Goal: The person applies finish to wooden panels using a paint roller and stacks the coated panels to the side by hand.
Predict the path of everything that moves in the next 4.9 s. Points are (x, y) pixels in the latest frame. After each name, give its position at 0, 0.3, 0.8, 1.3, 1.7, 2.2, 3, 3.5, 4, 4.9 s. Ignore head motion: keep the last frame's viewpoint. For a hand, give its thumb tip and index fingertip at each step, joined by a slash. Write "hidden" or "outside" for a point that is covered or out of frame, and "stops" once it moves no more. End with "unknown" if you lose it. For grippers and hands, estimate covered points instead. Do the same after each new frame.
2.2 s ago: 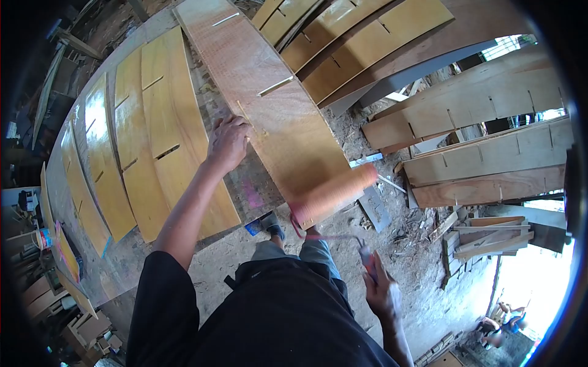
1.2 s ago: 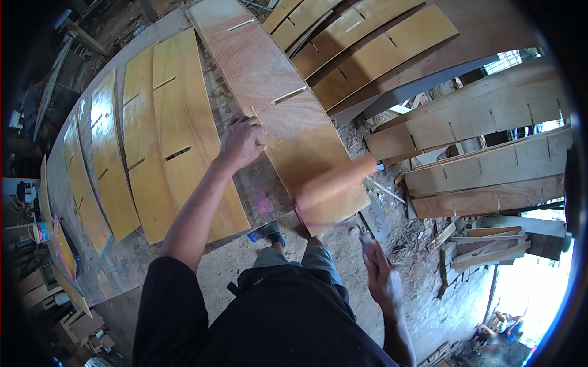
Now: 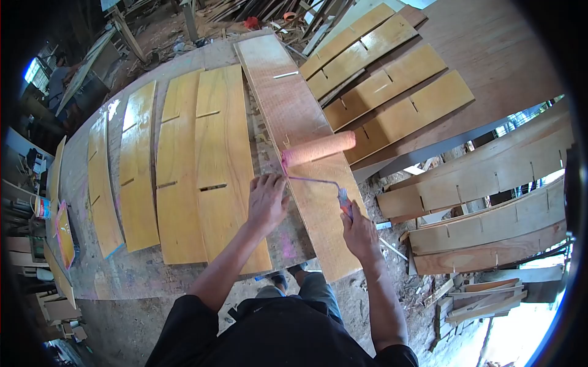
paint roller with pink frame: (319, 150) (326, 154) (328, 160) (284, 86) (296, 106) (279, 74) (246, 27) (256, 41) (296, 100) (248, 33)
left hand: (286, 198)/(285, 179) (297, 209)/(293, 192) (282, 199)/(286, 185) (286, 180)/(283, 164) (289, 181)/(283, 163) (287, 178)/(282, 163) (275, 179)/(277, 164) (284, 177)/(282, 165) stops
right hand: (346, 219)/(358, 205) (352, 224)/(360, 211) (359, 227)/(365, 212) (309, 135)/(317, 130) (324, 157)/(331, 149) (303, 110)/(311, 104) (260, 41)/(266, 42) (272, 66)/(277, 62) (322, 146)/(327, 130) (260, 53)/(264, 51)

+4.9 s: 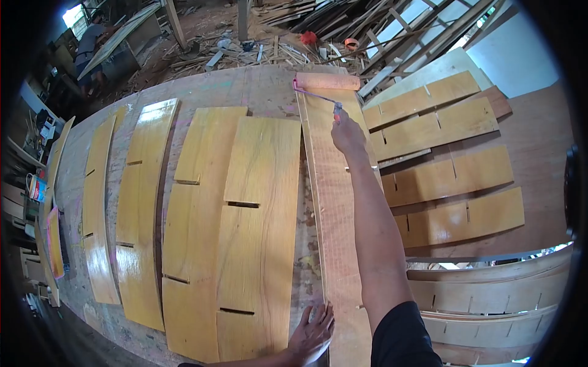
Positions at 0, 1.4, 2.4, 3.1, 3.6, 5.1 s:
paint roller with pink frame: (327, 82) outside outside outside (375, 352) (347, 147)
left hand: (327, 329)/(328, 313) (329, 328)/(335, 318) (338, 327)/(342, 313) (332, 317)/(340, 305) (327, 326)/(342, 316) (330, 349)/(322, 339)
right hand: (337, 123)/(342, 119) outside outside outside outside (357, 194)/(355, 179)

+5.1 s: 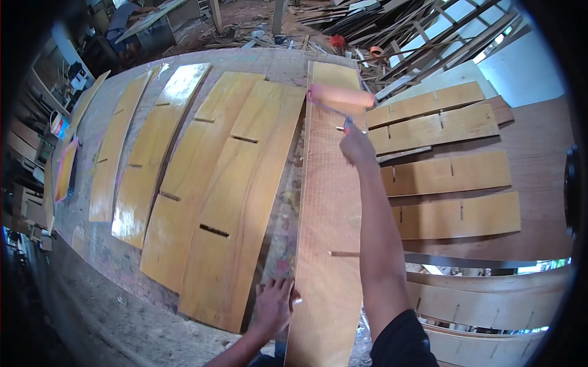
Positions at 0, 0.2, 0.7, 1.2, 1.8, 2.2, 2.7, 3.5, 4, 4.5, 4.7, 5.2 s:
paint roller with pink frame: (342, 96) (345, 154) (336, 360) outside outside (414, 356) outside outside hidden hidden hidden hidden
long plywood panel with two slots: (331, 202) (331, 202) (331, 202) (331, 202) (331, 202) (326, 205) (350, 239) (371, 293) (428, 338) (440, 338) (446, 314) (452, 269)
left hand: (297, 298)/(292, 281) (295, 302)/(291, 286) (276, 348)/(279, 343) (269, 344)/(282, 343) (276, 358)/(285, 354) (287, 366)/(289, 363) outside (375, 315)/(378, 307) (429, 341)/(430, 338) (429, 333)/(430, 332) (434, 318)/(433, 316) (437, 266)/(435, 268)
right hand: (347, 138)/(348, 128) (347, 219)/(356, 198) outside outside outside outside outside outside unknown

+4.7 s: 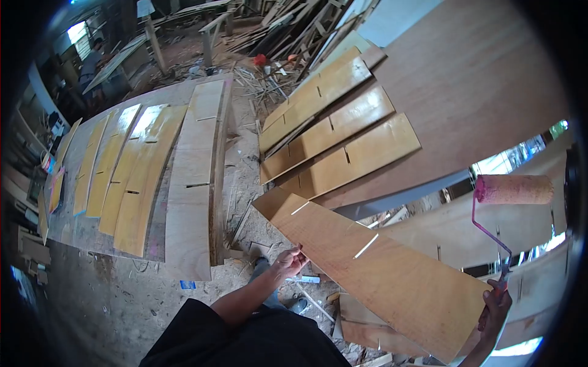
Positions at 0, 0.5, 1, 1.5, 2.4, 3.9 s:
paint roller with pink frame: (514, 190) (455, 75) (425, 39) (407, 22) (319, 0) (353, 62)
long plywood panel with two slots: (367, 264) (331, 182) (333, 144) (340, 107) (302, 64) (312, 61)
left hand: (298, 246)/(301, 246) (273, 189)/(275, 192) (279, 160)/(283, 162) (286, 124)/(289, 126) (274, 92)/(277, 92) (316, 65)/(317, 64)
right hand: (489, 292)/(493, 283) (464, 172)/(468, 167) (441, 109)/(444, 109) (421, 70)/(423, 73) (328, 24)/(332, 25) (338, 80)/(342, 81)

